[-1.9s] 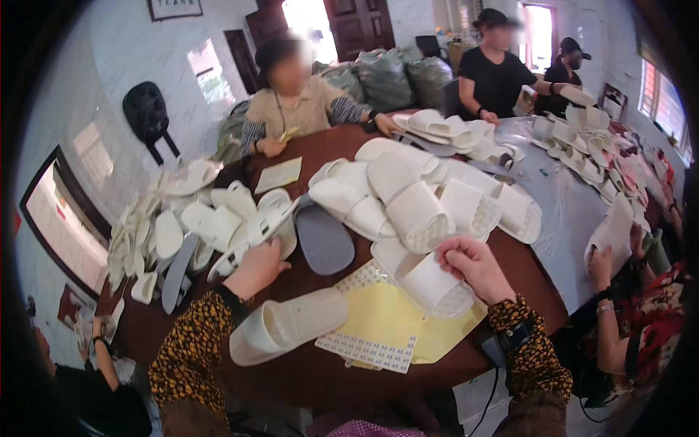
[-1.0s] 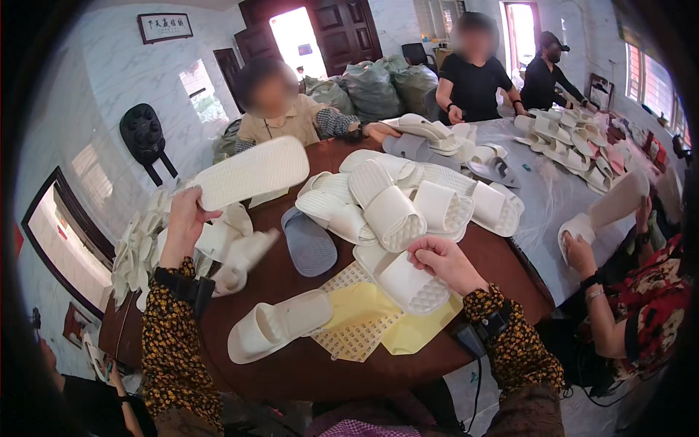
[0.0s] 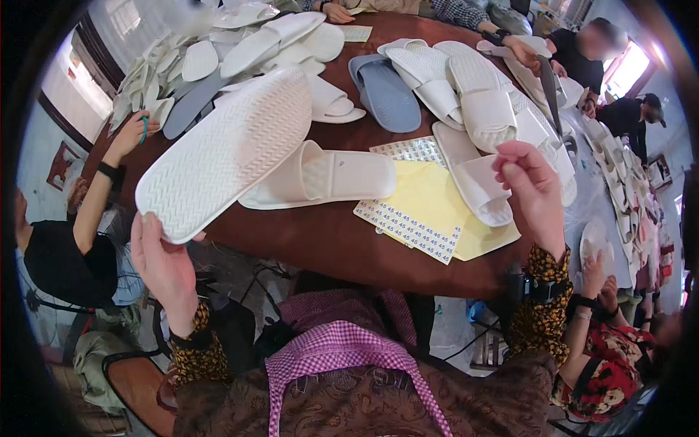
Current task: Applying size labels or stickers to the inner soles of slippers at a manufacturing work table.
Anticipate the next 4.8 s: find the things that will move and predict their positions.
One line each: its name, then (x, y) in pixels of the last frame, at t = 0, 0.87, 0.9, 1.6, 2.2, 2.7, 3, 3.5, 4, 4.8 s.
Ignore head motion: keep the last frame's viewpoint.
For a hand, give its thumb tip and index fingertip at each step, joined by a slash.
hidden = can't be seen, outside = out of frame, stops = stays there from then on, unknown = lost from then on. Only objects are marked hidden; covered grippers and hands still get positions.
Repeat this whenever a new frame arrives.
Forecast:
white slide slipper: (226, 153) (428, 181) (428, 183) (439, 214) (455, 201) (322, 234) (285, 218) (267, 218) (277, 208) (298, 179)
white slide slipper: (319, 178) (319, 178) (316, 175) (310, 167) (331, 190) (348, 178) stops
left hand: (146, 216)/(155, 195) (301, 205)/(271, 162) (298, 198)/(267, 157) (260, 176)/(252, 136) (291, 187)/(298, 140) (241, 207)/(243, 185) (255, 237)/(244, 201) (249, 234)/(221, 206) (255, 224)/(227, 196) (282, 197)/(273, 164)
right hand: (508, 167)/(501, 150) (439, 204)/(430, 170) (440, 206)/(431, 170) (453, 221)/(446, 203) (479, 214)/(470, 189) (350, 252)/(331, 215) (298, 224)/(288, 197) (388, 209)/(378, 190) (391, 258)/(390, 233) (469, 219)/(462, 207)

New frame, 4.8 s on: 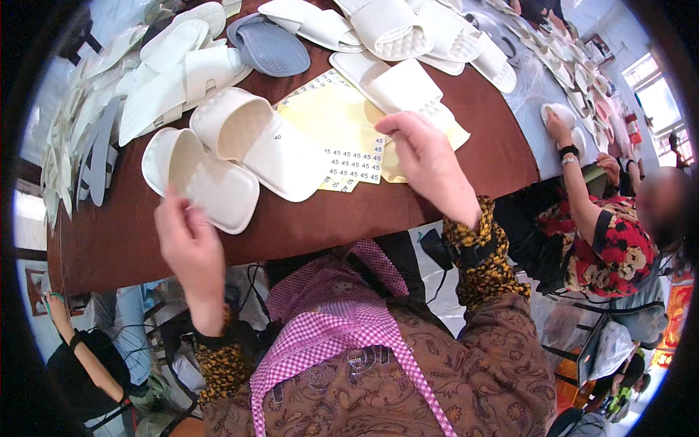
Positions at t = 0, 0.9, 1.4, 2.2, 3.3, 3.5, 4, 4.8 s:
white slide slipper: (200, 179) (200, 179) (200, 179) (200, 179) (200, 179) (200, 179) (200, 179) (182, 182)
small size sticker: hidden hidden hidden hidden hidden hidden (379, 145) (428, 121)
left hand: (196, 205)/(172, 177) (368, 183)/(370, 152) (369, 184)/(371, 155) unknown
right hand: (398, 138)/(385, 128) (386, 147)/(375, 134) (381, 147)/(375, 133) (386, 146)/(376, 131) (390, 145)/(382, 132) (389, 145)/(383, 131) (388, 142)/(381, 130) (431, 120)/(433, 98)

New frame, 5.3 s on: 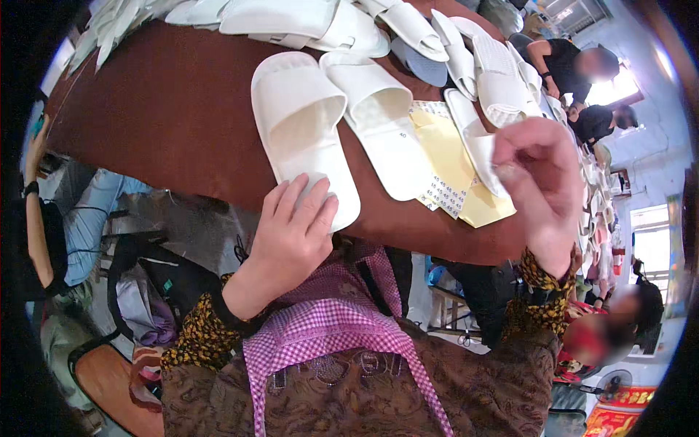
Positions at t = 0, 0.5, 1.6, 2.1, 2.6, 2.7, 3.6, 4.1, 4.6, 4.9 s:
white slide slipper: (304, 137) (298, 143) (299, 146) (304, 146) (305, 144) (306, 143) (309, 150) (303, 143) (292, 143) (259, 133)
white slide slipper: (380, 120) (380, 120) (380, 120) (380, 120) (380, 120) (380, 120) (380, 120) (380, 120) (383, 138) (353, 133)
small size sticker: (495, 167) (324, 175) (319, 163) (324, 165) (324, 166) (324, 166) (322, 167) (322, 167) hidden hidden
left hand: (318, 233)/(330, 198) (318, 242)/(330, 211) (321, 245)/(327, 213) (322, 241)/(326, 197) (320, 242)/(325, 189) (320, 242)/(325, 186) (299, 226)/(297, 193) (265, 134)/(263, 86) (262, 147)/(254, 90) (235, 174)/(217, 127)
right hand: (500, 170)/(507, 140) (339, 162)/(324, 153) (328, 148)/(315, 140) (339, 153)/(323, 140) (351, 170)/(338, 158) (343, 178)/(335, 165) (359, 155)/(344, 143) (383, 106)/(371, 67) (375, 106)/(368, 70) (365, 99)/(363, 68)

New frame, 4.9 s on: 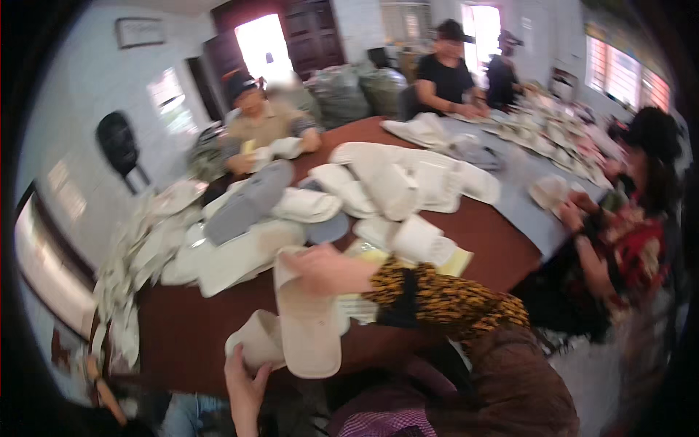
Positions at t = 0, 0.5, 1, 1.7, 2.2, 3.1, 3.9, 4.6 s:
white slide slipper: (265, 339) (281, 328) (275, 336) (268, 360) (290, 375) hidden (236, 399) (351, 348)
white slide slipper: (307, 312) (338, 336) (337, 328) (333, 295) (371, 299) (315, 431) (288, 430) (422, 361)
left hand: (266, 369)/(238, 346) (239, 357)/(227, 347) (244, 366)/(229, 354) (257, 393)/(248, 381) (268, 404)/(255, 389) (210, 422)/(211, 404) unknown
right hand: (307, 283)/(292, 265) (307, 318)/(295, 281) (338, 316)/(331, 268) (389, 248)/(379, 227) (414, 278)/(410, 256) (334, 381)/(325, 370) (330, 381)/(303, 361) (436, 347)/(417, 322)

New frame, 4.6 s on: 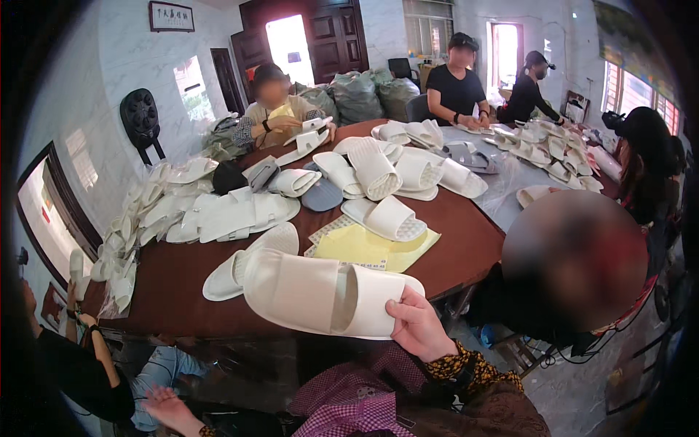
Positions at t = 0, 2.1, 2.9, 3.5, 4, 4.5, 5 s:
white slide slipper: (311, 291) (311, 325) (410, 216) (466, 187) stops
white slide slipper: (364, 300) (361, 311) (481, 229) (501, 190) (494, 193) (496, 204) (493, 205)
left hand: (140, 402)/(145, 388) (269, 335)/(247, 302) (250, 309)/(248, 292) (237, 307)/(239, 299) (240, 303)/(245, 295) stops
right hand: (387, 302)/(375, 280) (408, 305)/(417, 274) (509, 245)/(508, 232) (513, 196)/(513, 193) (500, 194)/(497, 196) (504, 211)/(504, 211) (504, 210)/(509, 205)

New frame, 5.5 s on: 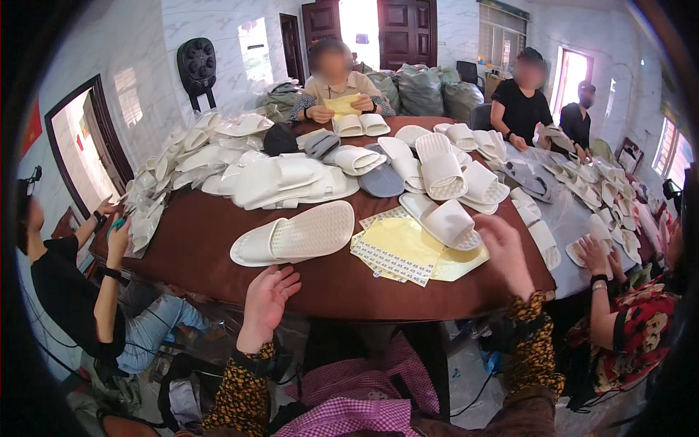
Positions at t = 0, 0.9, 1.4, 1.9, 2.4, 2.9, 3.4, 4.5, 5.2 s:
white slipper with textured sole: (310, 231) (310, 231) (313, 229) (318, 223) (319, 219) (307, 245) (316, 268) (371, 293) (428, 266)
white slide slipper: (261, 245) (261, 245) (261, 247) (270, 241) (277, 231) (255, 245) (251, 251) (310, 279) (290, 255)
left hand: (278, 271)/(282, 263) (283, 266)/(291, 260) (285, 261)/(297, 258) (270, 247)/(288, 250) (272, 227)/(290, 228) (251, 254)/(262, 242) (251, 265)/(257, 255) (254, 277)/(272, 266) (227, 284)/(239, 274)
right hand: (481, 230)/(477, 219) (413, 282)/(407, 271) (423, 274)/(419, 268) (439, 269)/(433, 265) (443, 263)/(436, 260) (442, 267)/(437, 264) (432, 270)/(424, 267) (436, 305)/(437, 280) (506, 293)/(512, 275)

